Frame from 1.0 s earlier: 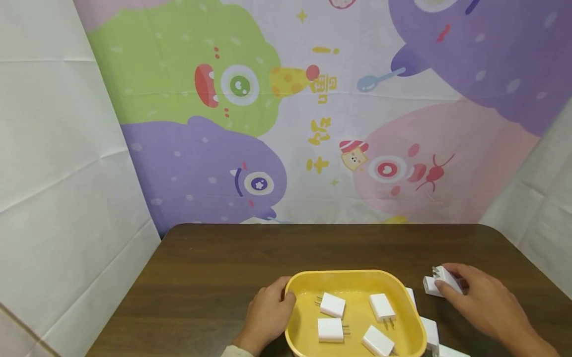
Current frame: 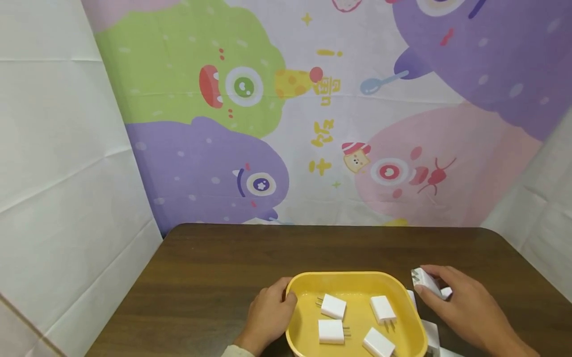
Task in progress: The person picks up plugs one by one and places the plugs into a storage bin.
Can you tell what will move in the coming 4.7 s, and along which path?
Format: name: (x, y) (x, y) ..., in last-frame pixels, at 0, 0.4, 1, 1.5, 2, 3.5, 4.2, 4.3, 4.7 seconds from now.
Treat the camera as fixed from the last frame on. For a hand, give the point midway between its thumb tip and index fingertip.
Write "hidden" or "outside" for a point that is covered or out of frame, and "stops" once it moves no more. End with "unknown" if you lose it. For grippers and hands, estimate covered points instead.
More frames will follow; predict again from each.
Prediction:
white plug adapter: (426, 283) (416, 283) (404, 288) (386, 297) (376, 306) (343, 310) (330, 321) stops
right hand: (406, 275) (399, 278) (385, 281) (369, 290) (359, 298) (331, 306) (320, 316) (319, 317) (315, 308)

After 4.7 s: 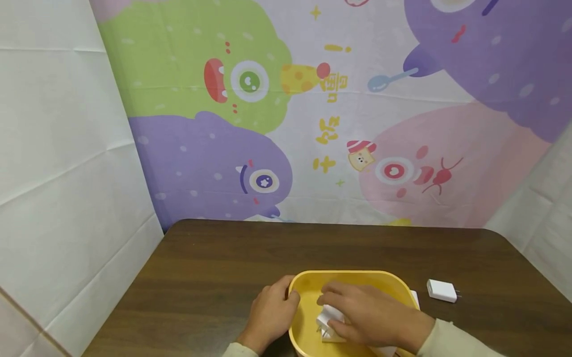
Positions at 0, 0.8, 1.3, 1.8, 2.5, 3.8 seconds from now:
right hand: (318, 307) (342, 306) (358, 301) (378, 295) (404, 298) (430, 337)

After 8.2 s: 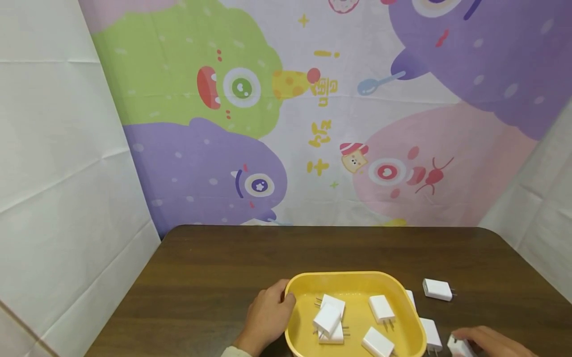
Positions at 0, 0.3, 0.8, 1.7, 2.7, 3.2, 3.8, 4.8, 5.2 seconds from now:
white plug adapter: (460, 348) (461, 346) (460, 340) (452, 331) (440, 322) (432, 318) (413, 313) (383, 308) (377, 306)
right hand: (443, 340) (440, 335) (439, 328) (431, 320) (423, 314) (414, 310) (399, 310) (369, 303) (364, 304)

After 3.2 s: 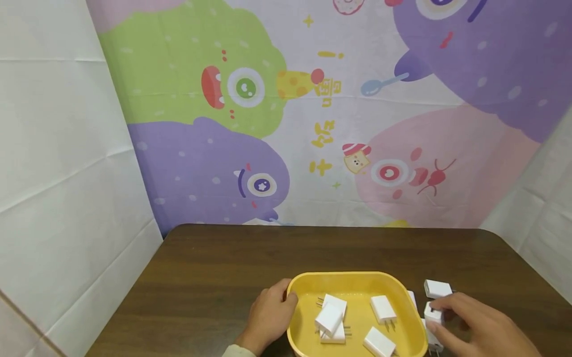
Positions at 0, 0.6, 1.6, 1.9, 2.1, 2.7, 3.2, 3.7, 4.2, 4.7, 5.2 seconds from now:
white plug adapter: (433, 318) (415, 313) (385, 307) (379, 306) (378, 306) (374, 303) (369, 302) (358, 302) (355, 306) (355, 310) (357, 311)
right hand: (416, 310) (400, 310) (371, 303) (366, 304) (364, 303) (360, 299) (354, 296) (345, 293) (341, 296) (344, 293) (347, 291)

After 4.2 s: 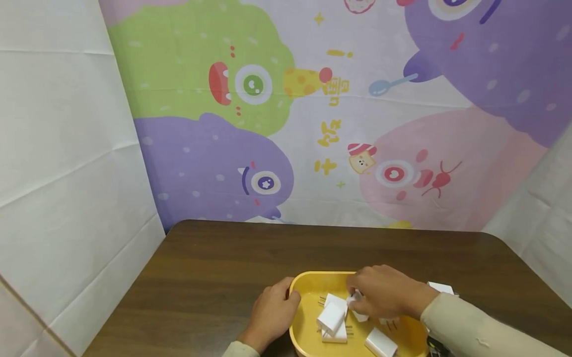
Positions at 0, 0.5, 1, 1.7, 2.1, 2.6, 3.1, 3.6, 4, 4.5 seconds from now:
right hand: (344, 296) (347, 293) (350, 291) (355, 289) (359, 288) (372, 285) (388, 284) (408, 291) (421, 301) (423, 314)

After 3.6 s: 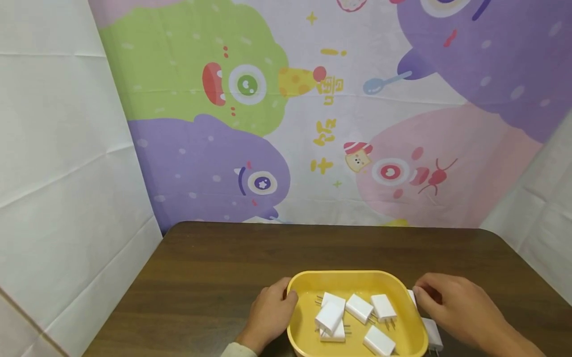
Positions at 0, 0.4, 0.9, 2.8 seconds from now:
right hand: (405, 289) (419, 299) (420, 312) (408, 346)

